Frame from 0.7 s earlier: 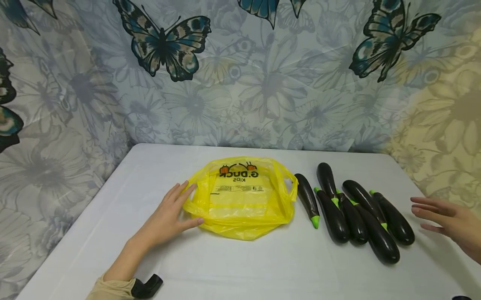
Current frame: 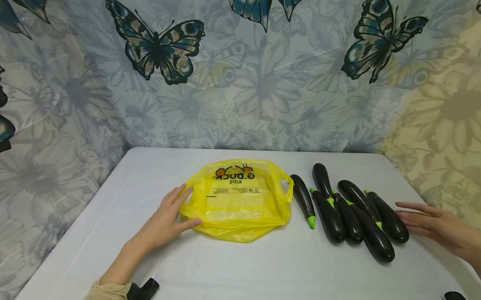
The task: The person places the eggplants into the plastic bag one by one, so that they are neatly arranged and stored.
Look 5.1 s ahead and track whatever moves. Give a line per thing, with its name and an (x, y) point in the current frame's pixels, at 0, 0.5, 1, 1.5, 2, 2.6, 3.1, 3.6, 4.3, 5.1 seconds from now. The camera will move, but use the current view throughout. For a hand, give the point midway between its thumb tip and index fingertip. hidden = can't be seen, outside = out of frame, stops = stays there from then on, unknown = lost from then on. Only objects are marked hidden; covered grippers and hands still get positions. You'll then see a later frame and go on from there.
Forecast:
dark purple eggplant: (389, 217) (389, 217) (389, 217) (388, 219) (388, 215) (392, 202) (377, 191) (346, 186) (263, 193) (217, 199)
right hand: (411, 211) (405, 210) (397, 212) (398, 213) (404, 211) (410, 201) (395, 189) (363, 185) (275, 189) (225, 194)

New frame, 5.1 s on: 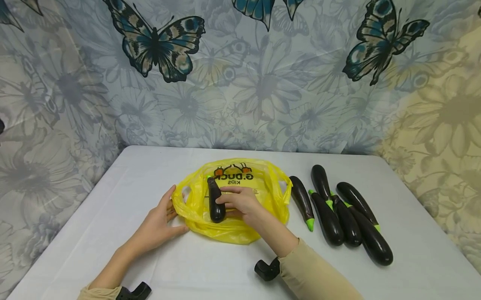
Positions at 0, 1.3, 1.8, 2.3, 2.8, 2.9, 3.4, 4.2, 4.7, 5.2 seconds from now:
dark purple eggplant: (216, 200) (203, 204) (201, 205) (199, 205) (197, 207) (198, 208) stops
left hand: (189, 207) (191, 207) (192, 208) (191, 208) (191, 209) (192, 209) (190, 210) (200, 216) (203, 219) (204, 218)
right hand: (223, 195) (211, 204) (210, 205) (206, 209) (205, 210) (205, 211) (204, 212) (206, 215) (205, 216) (214, 211)

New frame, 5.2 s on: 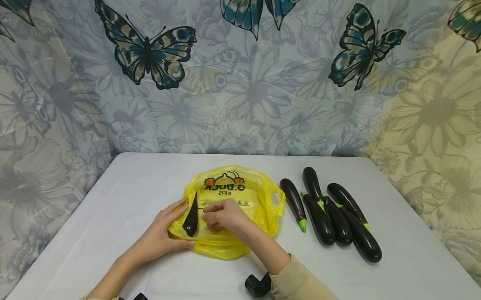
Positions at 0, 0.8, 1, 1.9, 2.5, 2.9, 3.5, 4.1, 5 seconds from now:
right hand: (208, 215) (247, 197) (267, 195) (350, 179) (368, 182) (373, 186) (361, 190) (359, 192) (355, 194)

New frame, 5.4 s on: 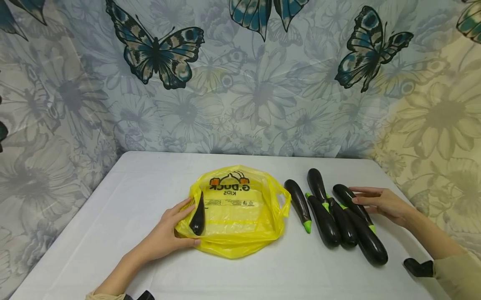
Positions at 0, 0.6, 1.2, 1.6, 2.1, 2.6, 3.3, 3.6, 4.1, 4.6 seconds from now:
dark purple eggplant: (353, 204) (354, 204) (364, 197) (363, 190) (340, 190) (300, 190) (273, 194) (267, 197) (242, 203) (231, 198)
right hand: (361, 195) (361, 194) (372, 185) (374, 179) (351, 177) (309, 174) (281, 179) (275, 183) (251, 190) (241, 186)

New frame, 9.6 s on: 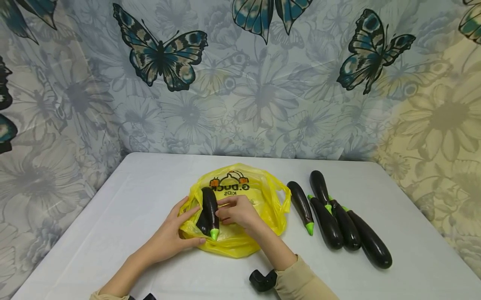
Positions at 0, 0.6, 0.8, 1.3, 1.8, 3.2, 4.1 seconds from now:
right hand: (221, 209) (222, 209) (223, 207) (241, 199) (282, 191) (385, 208) (381, 219)

